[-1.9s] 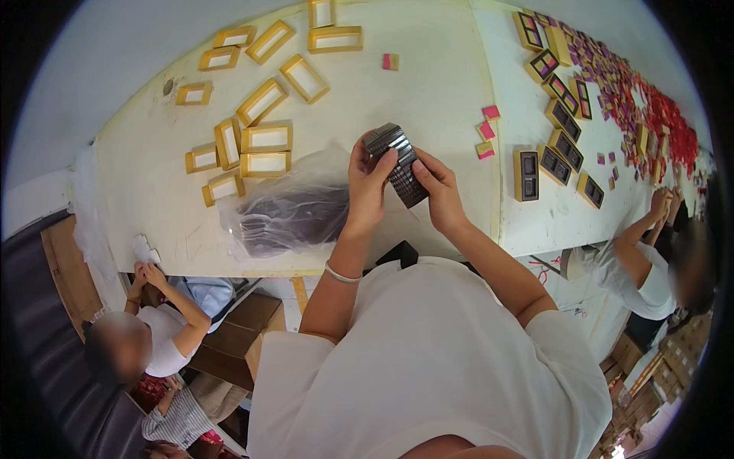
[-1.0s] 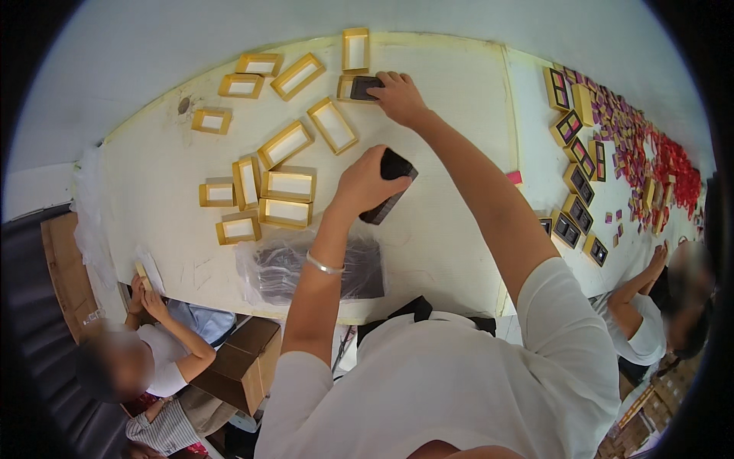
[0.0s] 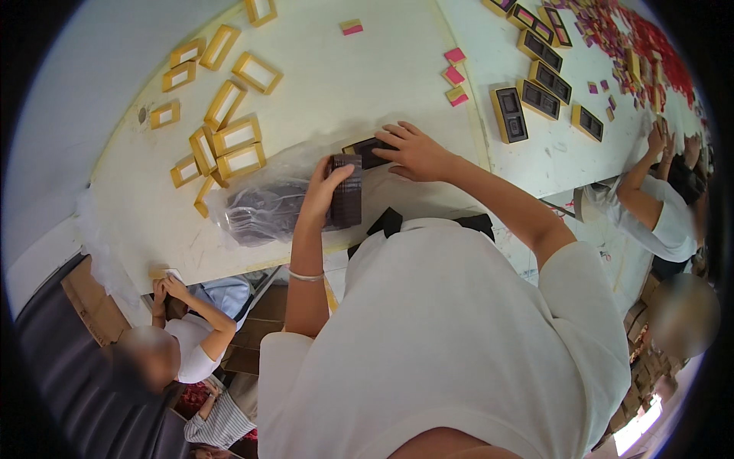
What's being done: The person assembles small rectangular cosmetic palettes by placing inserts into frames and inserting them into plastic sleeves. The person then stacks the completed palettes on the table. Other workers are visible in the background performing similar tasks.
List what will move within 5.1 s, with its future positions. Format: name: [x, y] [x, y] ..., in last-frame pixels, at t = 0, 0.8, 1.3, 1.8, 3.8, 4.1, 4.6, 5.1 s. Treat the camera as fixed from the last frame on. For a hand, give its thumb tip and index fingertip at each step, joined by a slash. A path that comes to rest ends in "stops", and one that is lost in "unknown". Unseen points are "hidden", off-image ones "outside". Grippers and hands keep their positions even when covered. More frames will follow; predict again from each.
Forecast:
stack of dark plastic inserts: [345, 189] [367, 176] [371, 179] [386, 185] [376, 169] [374, 132] [377, 149] [389, 158]
gold box frame: [367, 154] [395, 153] [395, 150] [452, 144] [501, 125] stops
dark plastic insert: [368, 153] [396, 152] [395, 149] [453, 144] [503, 124] stops
gold box frame: [260, 8] [260, 8] [260, 8] [260, 8] [260, 8] [402, 119] [401, 128] [407, 133]
dark plastic insert: hidden hidden hidden hidden [409, 147] [407, 121] [402, 128] [407, 133]
left hand: [349, 164]/[346, 155] [370, 154]/[371, 146] [374, 157]/[372, 147] [385, 162]/[393, 163] [364, 156]/[360, 142] [381, 112]/[367, 96] [378, 128]/[376, 117] [388, 137]/[381, 124]
right hand: [395, 163]/[379, 150] [429, 159]/[405, 152] [413, 174]/[405, 152] [468, 161]/[463, 141] [411, 149]/[409, 130] [408, 135]/[410, 113] [409, 145]/[399, 118] [441, 147]/[422, 132]

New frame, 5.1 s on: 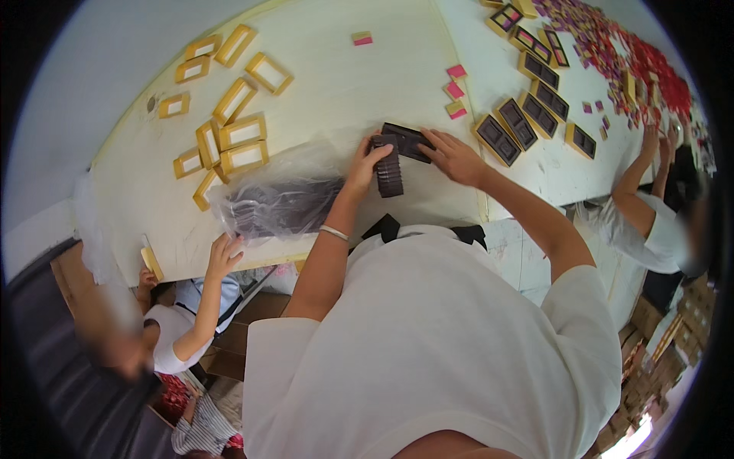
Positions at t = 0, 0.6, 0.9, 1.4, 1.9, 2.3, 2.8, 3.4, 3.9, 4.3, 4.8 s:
stack of dark plastic inserts: [388, 165] [410, 178] [399, 169] [327, 192] [369, 164] [386, 168] [345, 165] [357, 160] [363, 162] [375, 167] [382, 168]
gold box frame: [407, 143] [420, 147] [435, 140] [438, 133] [443, 125] stops
dark plastic insert: [407, 142] [419, 148] [436, 139] [440, 133] [444, 126] stops
gold box frame: [268, 73] [268, 73] [268, 73] [273, 68] [367, 136] [371, 136] [365, 139] [377, 152] [381, 153] [388, 150] [402, 147]
dark plastic insert: hidden hidden hidden hidden hidden hidden [375, 132] [377, 151] [381, 152] [388, 149] [403, 146]
left hand: [388, 145]/[383, 133] [412, 158]/[406, 144] [392, 148]/[391, 139] [304, 183]/[313, 168] [356, 156]/[352, 139] [376, 157]/[370, 145] [330, 147]/[336, 147] [343, 136]/[349, 140] [354, 140]/[355, 144] [365, 144]/[360, 146] [375, 145]/[373, 148]
right hand: [438, 158]/[422, 143] [445, 140]/[445, 128] [453, 128]/[452, 111] [300, 101]/[284, 84] [396, 159]/[393, 143] [402, 164]/[395, 149] [391, 145]/[378, 133] [415, 150]/[392, 139] [406, 164]/[393, 147] [406, 162]/[389, 147] [418, 159]/[402, 145]

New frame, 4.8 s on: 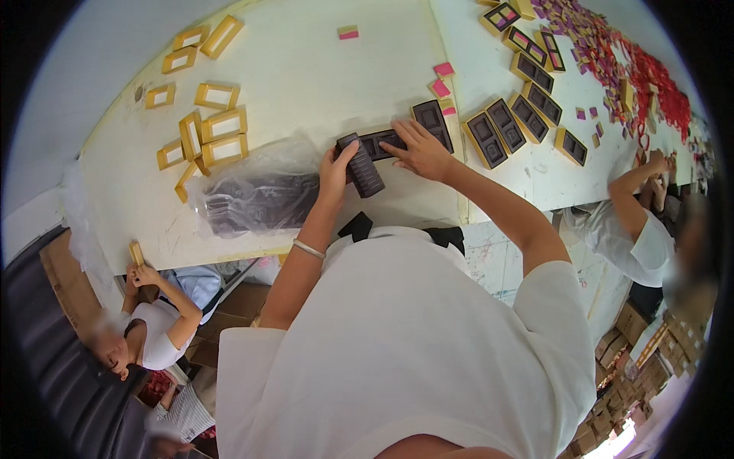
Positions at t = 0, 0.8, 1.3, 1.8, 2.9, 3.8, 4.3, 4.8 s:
stack of dark plastic inserts: [360, 165] [313, 143] [254, 134] [201, 153] [288, 102] [322, 122] [323, 127] [317, 134]
gold box frame: [382, 145] [448, 133] stops
dark plastic insert: [382, 143] [448, 133] stops
gold box frame: [217, 95] [217, 95] [217, 95] [217, 95] [316, 94] [346, 114] [353, 113] [396, 98]
dark plastic insert: hidden hidden hidden [228, 92] [310, 90] [343, 112] [351, 111] [397, 98]
left hand: [353, 142]/[352, 145] [297, 136]/[299, 125] [240, 137]/[246, 130] [186, 167]/[195, 148] [287, 95]/[291, 90] [323, 117]/[323, 109] [326, 124]/[326, 114] [302, 120]/[313, 111]
right hand: [398, 157]/[382, 142] [325, 135]/[320, 114] [261, 127]/[261, 114] [232, 96]/[233, 79] [322, 99]/[314, 81] [357, 102]/[360, 82] [367, 129]/[354, 104] [392, 126]/[389, 93]

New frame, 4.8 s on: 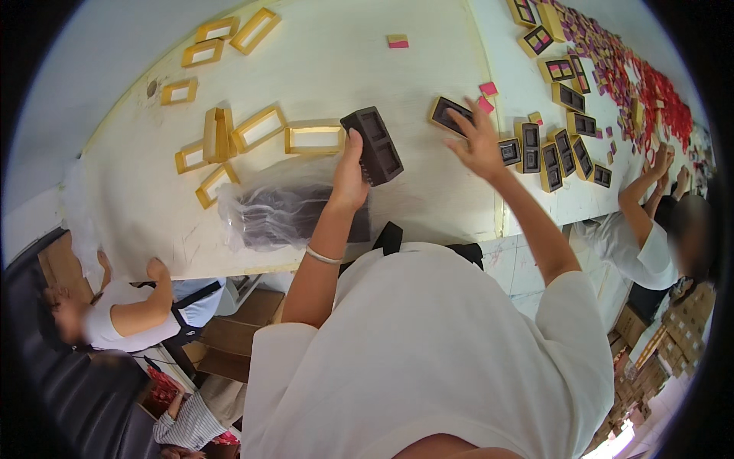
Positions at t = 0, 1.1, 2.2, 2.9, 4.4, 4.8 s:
stack of dark plastic inserts: [373, 146] [258, 148] [304, 155] [362, 157] [351, 159] [338, 162]
gold box frame: [451, 116] [492, 122] stops
dark plastic insert: [453, 116] [495, 121] stops
gold box frame: [314, 137] [305, 137] [339, 142] [449, 129] [455, 125] [455, 125]
dark plastic insert: hidden [317, 133] [340, 141] [454, 126] stops
gold box frame: [259, 127] [259, 127] [259, 127] [259, 127] [354, 122] [377, 132]
dark plastic insert: hidden hidden hidden hidden [376, 115] [388, 131]
left hand: [360, 131]/[366, 120] [246, 129]/[263, 128] [302, 133]/[308, 134] [340, 140]/[350, 133] [369, 155]/[357, 127] [354, 138]/[340, 122]
right hand: [444, 143]/[445, 110] [330, 149]/[318, 136] [369, 163]/[350, 141] [432, 150]/[430, 122] [380, 128]/[376, 106] [404, 143]/[391, 128]

